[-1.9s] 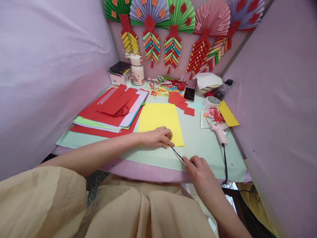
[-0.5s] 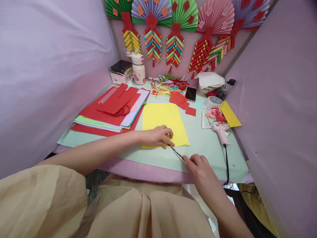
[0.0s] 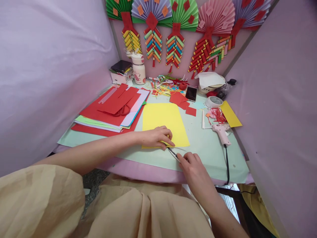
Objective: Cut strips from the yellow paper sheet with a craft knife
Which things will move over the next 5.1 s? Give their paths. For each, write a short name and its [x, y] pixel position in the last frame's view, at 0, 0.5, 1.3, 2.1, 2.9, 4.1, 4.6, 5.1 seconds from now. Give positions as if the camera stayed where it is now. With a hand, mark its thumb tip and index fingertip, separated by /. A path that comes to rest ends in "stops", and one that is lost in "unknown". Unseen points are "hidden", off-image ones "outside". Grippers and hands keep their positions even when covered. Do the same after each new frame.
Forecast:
slim metal craft knife: [175, 156] [178, 157] [170, 156] [164, 156] [164, 158] [157, 158] [151, 158] [142, 162]
left hand: [169, 150]/[175, 147] [166, 151]/[171, 149] [161, 151]/[167, 150] [158, 151]/[164, 151] [150, 151]/[158, 150] [146, 150]/[154, 152] stops
right hand: [185, 166]/[177, 154] [193, 169]/[181, 157] [179, 164]/[172, 155] [175, 165]/[166, 156] [178, 168]/[169, 157] [174, 169]/[163, 158] [166, 172]/[156, 158] [160, 174]/[152, 168]

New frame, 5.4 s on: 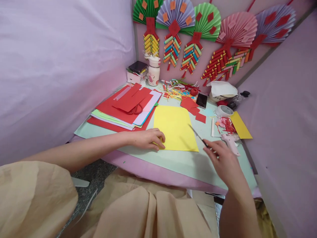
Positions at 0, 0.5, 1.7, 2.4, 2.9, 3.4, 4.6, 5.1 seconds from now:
yellow paper sheet: [174, 127] [174, 126] [168, 126] [172, 124] stops
thin yellow paper strip: hidden [186, 146] [181, 91] hidden hidden hidden hidden hidden
left hand: [159, 150]/[165, 151] [169, 149]/[168, 148] [166, 154]/[168, 142] [167, 149]/[168, 143] [167, 143]/[163, 144] [167, 142]/[163, 144] [167, 139]/[164, 140] [167, 139]/[164, 141]
right hand: [205, 148]/[201, 142] [198, 144]/[194, 140] [181, 91]/[184, 90] [186, 145]/[185, 140] [184, 146]/[186, 149] [184, 143]/[184, 141] [181, 140]/[176, 140] [200, 173]/[201, 179]

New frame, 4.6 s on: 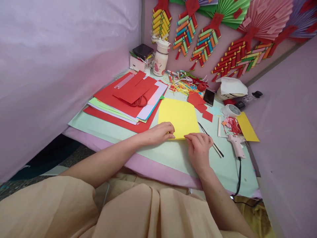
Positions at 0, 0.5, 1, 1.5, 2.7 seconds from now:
yellow paper sheet: [178, 118] [179, 119] [180, 119] [181, 121] [180, 124]
slim metal craft knife: [211, 140] [211, 140] [213, 140] [218, 134] [218, 134]
left hand: [174, 136]/[171, 138] [174, 137]/[170, 138] [174, 137]/[169, 139] [172, 140]/[170, 142] [167, 144]/[164, 145]
right hand: [190, 138]/[185, 138] [209, 175]/[209, 180] [218, 149]/[217, 142] [210, 145]/[209, 138] [198, 154]/[198, 156]

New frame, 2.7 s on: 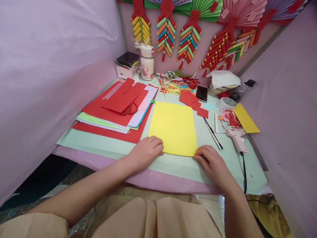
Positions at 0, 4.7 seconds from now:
left hand: [162, 149]/[159, 151] [182, 149]/[179, 136]

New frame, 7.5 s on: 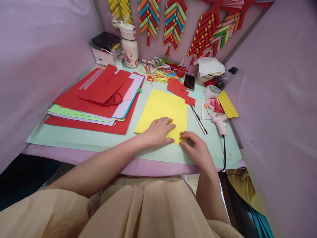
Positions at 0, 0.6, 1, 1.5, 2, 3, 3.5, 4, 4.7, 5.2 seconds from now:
left hand: [174, 140]/[176, 127] [174, 140]/[176, 127] [180, 141]/[176, 128] [179, 140]/[177, 127] [178, 141]/[177, 127] [178, 140]/[177, 127] [178, 140]/[177, 127] [179, 141]/[177, 127] [163, 142]/[158, 140] [164, 137]/[158, 139]
right hand: [182, 142]/[181, 139] [184, 143]/[184, 145] [184, 142]/[184, 146] [185, 142]/[185, 145] [186, 143]/[186, 146] [184, 152]/[179, 144] [186, 151]/[180, 147] [196, 153]/[190, 147] [164, 162]/[172, 141] [159, 166]/[172, 139]

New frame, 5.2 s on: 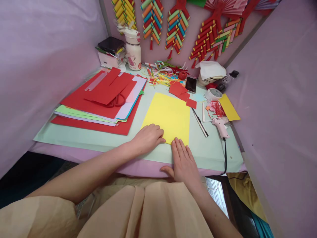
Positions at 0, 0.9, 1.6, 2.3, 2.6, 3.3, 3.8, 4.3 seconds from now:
left hand: [165, 139]/[159, 140] [164, 139]/[159, 139] [157, 139]/[152, 139] [157, 137]/[152, 138] [157, 138]/[153, 139] [154, 139]/[149, 140] [153, 136]/[149, 139] [154, 135]/[150, 138]
right hand: [159, 167]/[173, 141] [161, 166]/[173, 141] [155, 166]/[167, 139] [156, 165]/[166, 141] [156, 164]/[166, 140] [149, 164]/[161, 138] [149, 163]/[160, 138] [145, 163]/[157, 137]

